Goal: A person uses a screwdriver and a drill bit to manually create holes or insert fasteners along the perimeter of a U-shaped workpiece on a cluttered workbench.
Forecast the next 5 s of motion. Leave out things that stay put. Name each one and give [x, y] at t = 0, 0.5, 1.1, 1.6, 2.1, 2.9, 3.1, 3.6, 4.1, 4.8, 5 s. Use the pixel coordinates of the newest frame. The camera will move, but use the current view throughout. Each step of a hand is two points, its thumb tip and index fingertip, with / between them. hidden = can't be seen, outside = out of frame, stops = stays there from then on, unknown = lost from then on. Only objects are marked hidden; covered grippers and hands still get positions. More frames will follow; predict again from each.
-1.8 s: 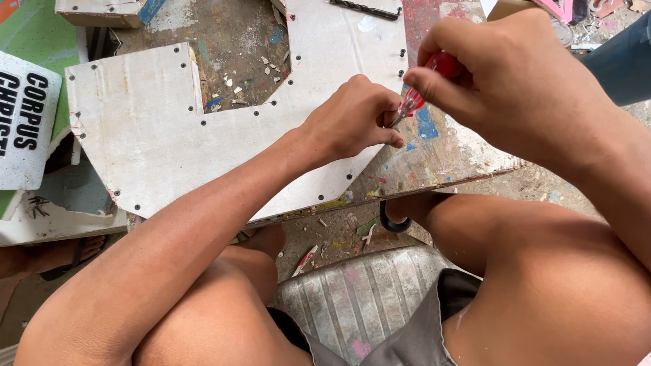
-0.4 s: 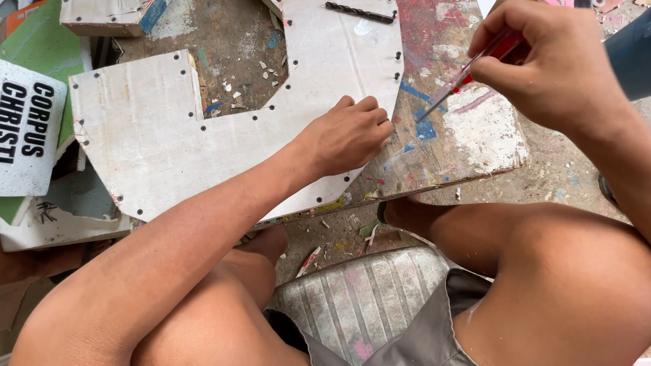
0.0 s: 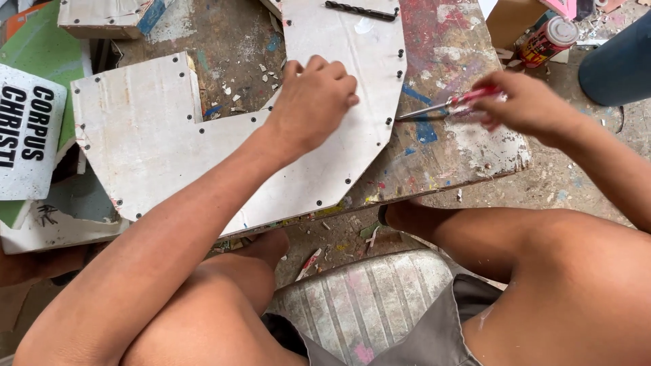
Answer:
red-handled screwdriver: [452, 103] [429, 123] stops
black drill bit: [360, 11] [360, 11] [349, 17] [390, 137] [390, 147] [384, 152] [380, 151] [377, 151] hidden hidden hidden
small black screw: hidden [344, 109] [337, 110] [299, 104] [266, 98] hidden hidden hidden hidden hidden hidden
left hand: [360, 98]/[350, 98] [333, 104]/[337, 103] [320, 106]/[332, 98] [292, 81]/[295, 80] [254, 93]/[256, 97] [313, 115]/[280, 97] [311, 115]/[279, 97] stops
right hand: [478, 100]/[474, 90] [414, 58]/[411, 57] [370, 28]/[391, 38] [400, 130]/[439, 143] [400, 139]/[421, 145] [392, 144]/[414, 154] [385, 142]/[412, 152] [396, 151]/[405, 142] [399, 138]/[398, 146] [402, 134]/[406, 166] [392, 141]/[393, 153]

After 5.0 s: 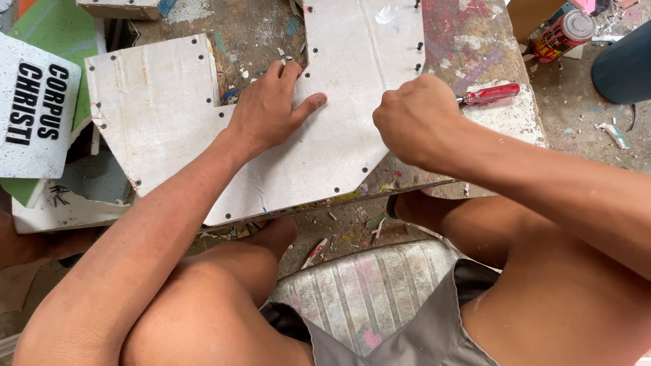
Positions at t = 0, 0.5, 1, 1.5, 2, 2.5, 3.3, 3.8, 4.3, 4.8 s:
right hand: [411, 125]/[410, 138] [387, 126]/[382, 130] [420, 117]/[420, 125] [419, 108]/[432, 144] [423, 104]/[429, 140] [394, 126]/[423, 118] [422, 124]/[422, 126] [429, 120]/[437, 121] [423, 117]/[430, 127] [409, 128]/[428, 133]

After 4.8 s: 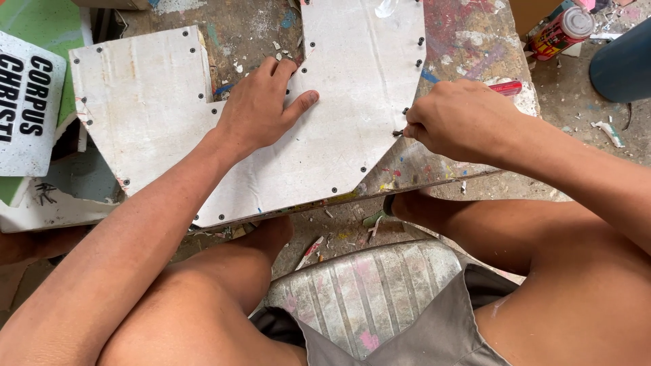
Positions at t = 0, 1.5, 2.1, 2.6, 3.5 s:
left hand: [315, 93]/[294, 73] [315, 93]/[294, 71] [313, 94]/[292, 75] [314, 93]/[293, 74] [407, 132]/[393, 128]
right hand: [409, 128]/[428, 132] [418, 114]/[428, 125] [413, 123]/[423, 137] [430, 108]/[429, 131] [395, 98]/[387, 86]

